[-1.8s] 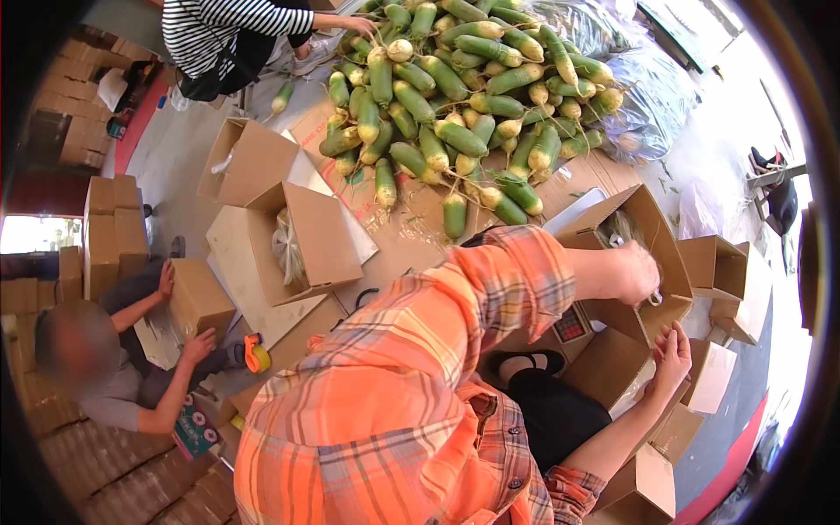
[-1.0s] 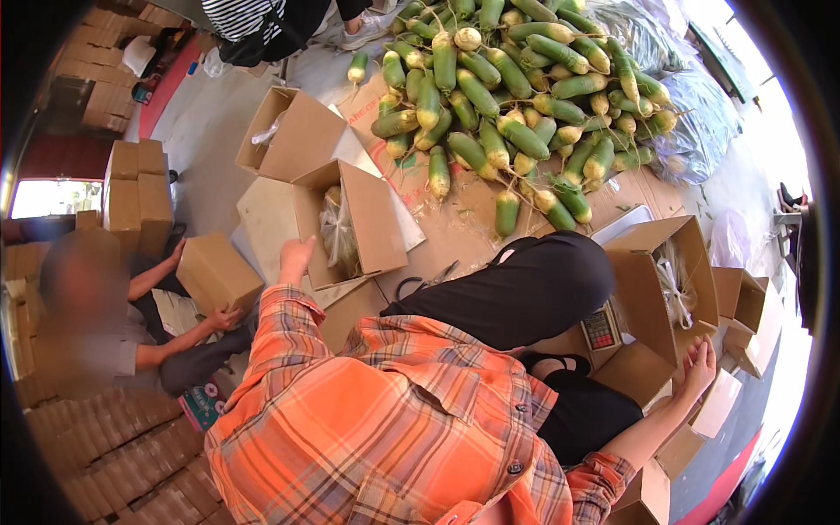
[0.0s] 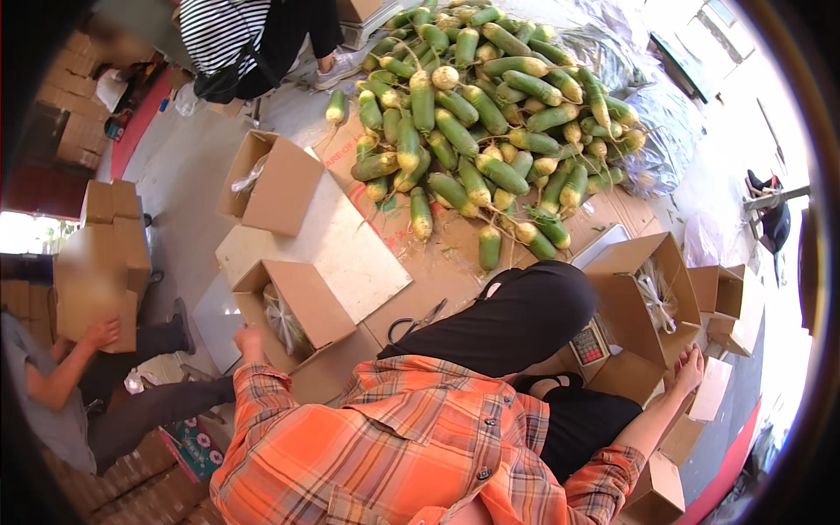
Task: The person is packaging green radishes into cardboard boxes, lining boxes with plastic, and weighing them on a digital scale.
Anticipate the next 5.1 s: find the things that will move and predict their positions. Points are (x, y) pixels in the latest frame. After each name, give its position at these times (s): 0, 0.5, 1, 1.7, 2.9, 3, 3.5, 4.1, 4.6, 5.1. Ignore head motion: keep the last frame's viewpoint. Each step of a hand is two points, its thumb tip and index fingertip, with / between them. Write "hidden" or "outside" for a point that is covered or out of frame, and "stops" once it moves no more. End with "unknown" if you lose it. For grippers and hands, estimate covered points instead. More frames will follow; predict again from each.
cardboard box of bagged radishes: (643, 297) (643, 297) (650, 298) (650, 291) (319, 271) (325, 274) (332, 277) hidden hidden (313, 244)
left hand: (253, 323)/(244, 327) (495, 222)/(498, 204) (621, 305)/(625, 294) (629, 309)/(629, 305) (341, 267)/(340, 281) (334, 258)/(326, 272) (347, 271)/(345, 259) (632, 311)/(641, 306) (587, 370)/(599, 360) (592, 363)/(604, 352)
right hand: (697, 350)/(694, 345) (698, 351)/(700, 345) (692, 343)/(692, 336) (693, 339)/(691, 331) (674, 338)/(672, 333) (670, 342)/(668, 336) (654, 335)/(651, 329) (658, 357)/(658, 349) (684, 344)/(686, 340) (692, 314)/(697, 317)

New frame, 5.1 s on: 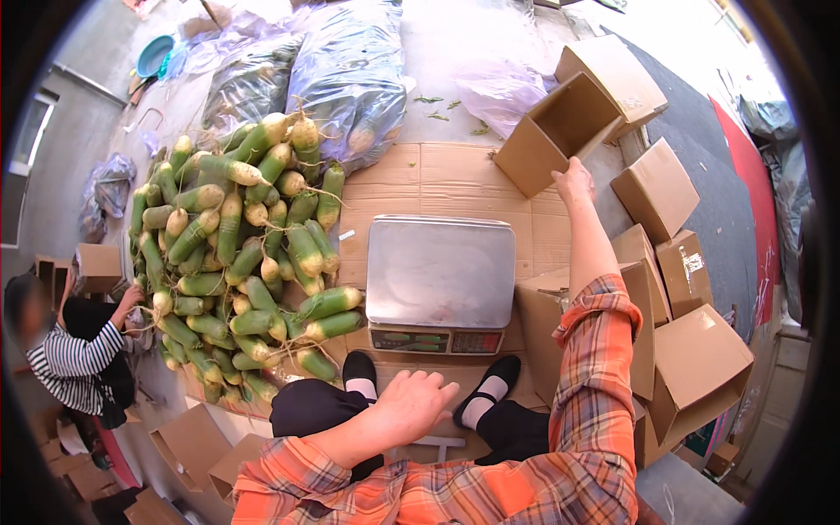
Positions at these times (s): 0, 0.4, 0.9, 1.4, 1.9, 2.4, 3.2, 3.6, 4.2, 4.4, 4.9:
open cardboard box: (558, 134) (578, 143) (472, 210) (438, 306) (460, 289) (474, 312) (490, 366) (497, 378) (532, 458) stops
clear plastic bag: (590, 349) (590, 349) (590, 349) (590, 349) (590, 349) (589, 369) (611, 410) (597, 394) (625, 434) (629, 481) (581, 481)
left hand: (443, 416)/(451, 389) (443, 411)/(449, 383) (358, 327)/(318, 279) (411, 361)/(409, 360) (451, 330)/(446, 328) (464, 341)/(469, 321) (460, 357)/(464, 344) (457, 360)/(461, 349) (546, 415)/(562, 387) (609, 449)/(642, 412) (563, 472)/(578, 463)
right hand: (556, 174)/(568, 166) (598, 167)/(600, 175) (581, 302)/(584, 290) (613, 308)/(618, 287) (572, 375)/(582, 366) (608, 365)/(602, 363) (646, 375)/(643, 376) (624, 387)/(630, 367) (650, 380)/(653, 392) (618, 438)/(626, 440) (566, 352)/(571, 325)

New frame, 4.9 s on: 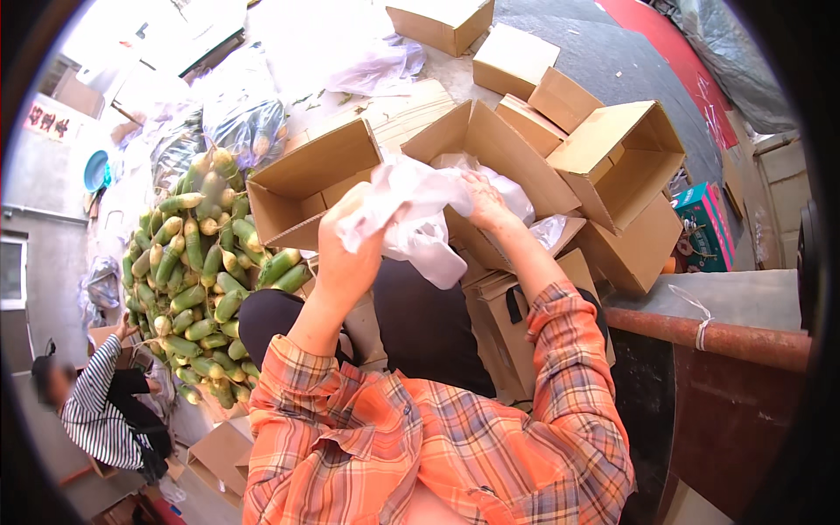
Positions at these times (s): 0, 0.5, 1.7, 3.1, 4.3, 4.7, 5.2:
clear plastic bag: (409, 213) (323, 222) (281, 302) (242, 361) (273, 298) (218, 198) (280, 217)
left hand: (387, 213)/(397, 201) (236, 219)/(253, 193) (204, 315)/(217, 317) (259, 336)/(264, 339) (209, 254)/(212, 249) (162, 297)/(156, 282) (199, 282)/(196, 247)
right hand: (467, 205)/(456, 181) (493, 200)/(496, 183) (420, 231)/(352, 253) (273, 339)/(287, 324) (362, 225)/(356, 216) (454, 131)/(430, 94) (425, 138)/(426, 131)

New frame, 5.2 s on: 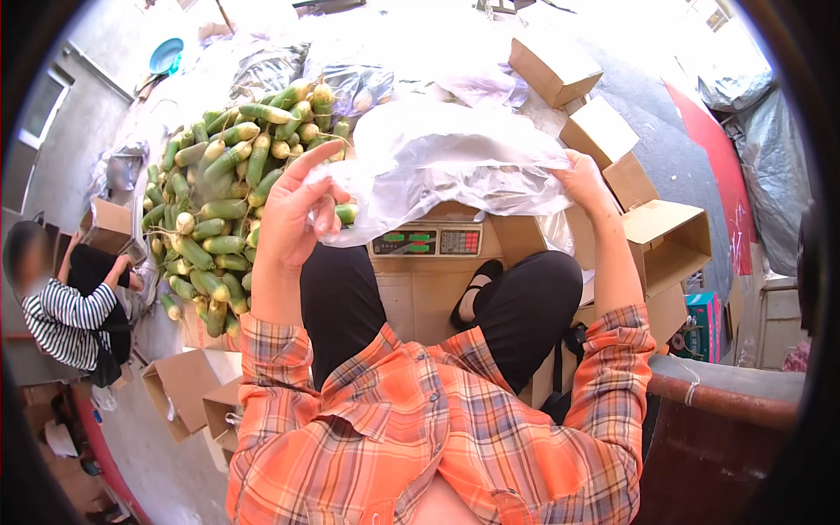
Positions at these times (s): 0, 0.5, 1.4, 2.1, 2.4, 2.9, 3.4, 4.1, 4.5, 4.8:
open cardboard box: (446, 197) (446, 197) (446, 197) (446, 197) (446, 197) (436, 169) (441, 171) (435, 172) (438, 184) (430, 189)
clear plastic bag: (444, 164) (433, 141) (419, 179) (432, 162) (434, 176) (434, 157) (439, 161) (435, 158) (443, 160) (428, 199)
left hand: (326, 180)/(336, 147) (326, 108)/(366, 100) (339, 127)/(349, 148) (371, 124)/(374, 125) (378, 148)/(377, 154) (386, 163)/(386, 130) (369, 162)/(377, 125) (358, 155)/(362, 146) (428, 144)/(436, 140) (446, 207)/(467, 201)
right hand: (548, 165)/(546, 159) (508, 121)/(515, 98) (411, 203)/(413, 180) (392, 200)/(388, 194) (396, 233)/(398, 229) (474, 163)/(477, 138) (508, 198)/(514, 159) (511, 146)/(517, 131) (491, 160)/(500, 130) (489, 163)/(500, 132)

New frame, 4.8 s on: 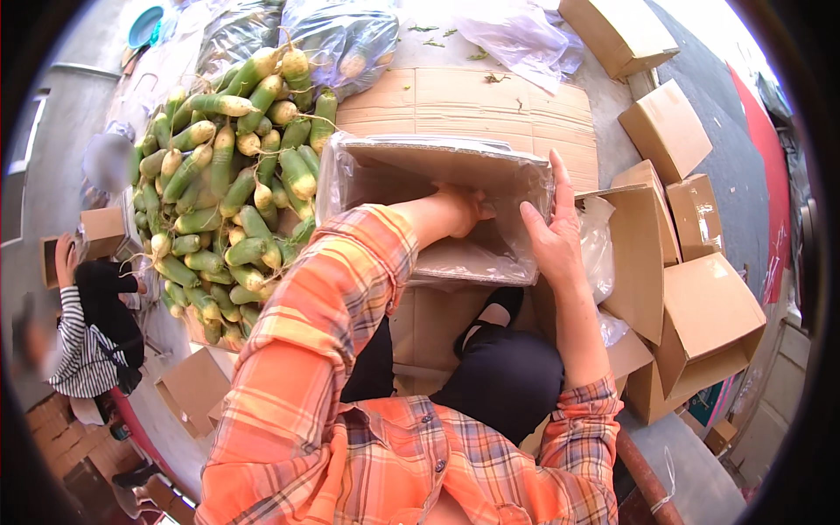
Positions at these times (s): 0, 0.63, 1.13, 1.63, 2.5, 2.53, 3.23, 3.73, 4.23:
open cardboard box: (440, 210) (455, 191) (469, 183) (478, 183) (466, 182) (463, 184) (450, 198) (467, 183) (471, 186)
clear plastic bag: (440, 213) (450, 197) stops
green radish: hidden (261, 236) (261, 236) (261, 236) (271, 304) (267, 306) hidden hidden hidden
left hand: (462, 227)/(491, 216) (499, 223)/(501, 215) (301, 306)/(303, 300) (311, 280)/(308, 277) (216, 297)/(234, 312) (204, 301)/(226, 320) (503, 186)/(491, 188) (476, 234)/(477, 221) (273, 263)/(277, 255)
right hand: (527, 206)/(552, 155) (541, 208)/(561, 152) (559, 192)/(572, 139) (572, 187)/(582, 139) (558, 190)/(569, 141) (558, 190)/(568, 140) (547, 194)/(558, 142) (548, 197)/(559, 141) (562, 187)/(570, 138)

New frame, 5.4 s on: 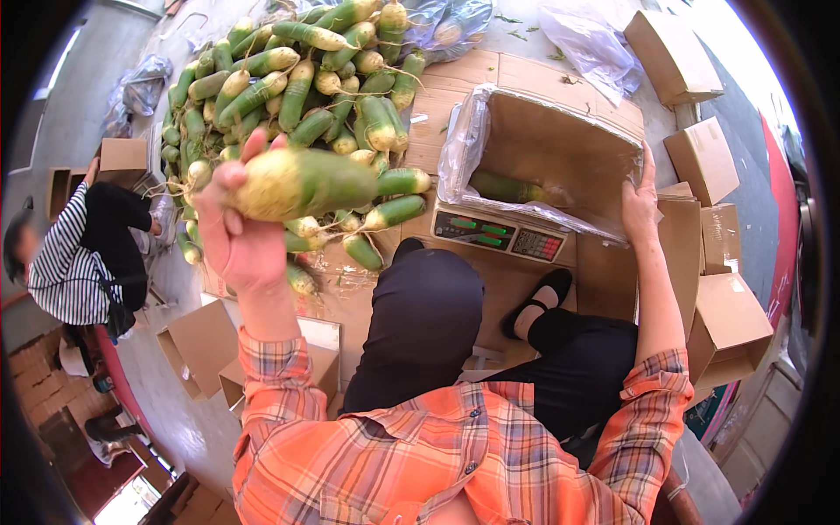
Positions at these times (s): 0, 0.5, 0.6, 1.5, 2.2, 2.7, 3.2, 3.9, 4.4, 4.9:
green radish: (302, 184) (548, 187) (537, 189) (513, 161) (513, 161) (513, 161) (513, 161) (513, 161) (513, 161) hidden
green radish: (400, 181) (400, 181) (400, 181) (400, 181) (400, 181) (396, 183) (315, 157) (397, 143) (382, 131) (558, 151)
green radish leaf stalk: hidden hidden hidden hidden hidden hidden hidden (453, 209) (532, 50) (538, 45)
left hand: (193, 205)/(235, 206) (595, 197)/(579, 194) (571, 201)/(562, 194) (357, 141)/(364, 137) (389, 187)/(385, 175) (408, 186)/(412, 174) (288, 164)/(292, 146) (340, 148)/(356, 100) (329, 132)/(361, 87) (543, 177)/(566, 133)
right hand: (632, 182)/(646, 142) (631, 187)/(644, 145) (631, 186)/(645, 144) (635, 185)/(646, 141) (666, 188)/(649, 148) (664, 187)/(648, 149) (638, 160)/(653, 136) (489, 213)/(495, 208) (603, 90)/(608, 41) (620, 164)/(636, 133)

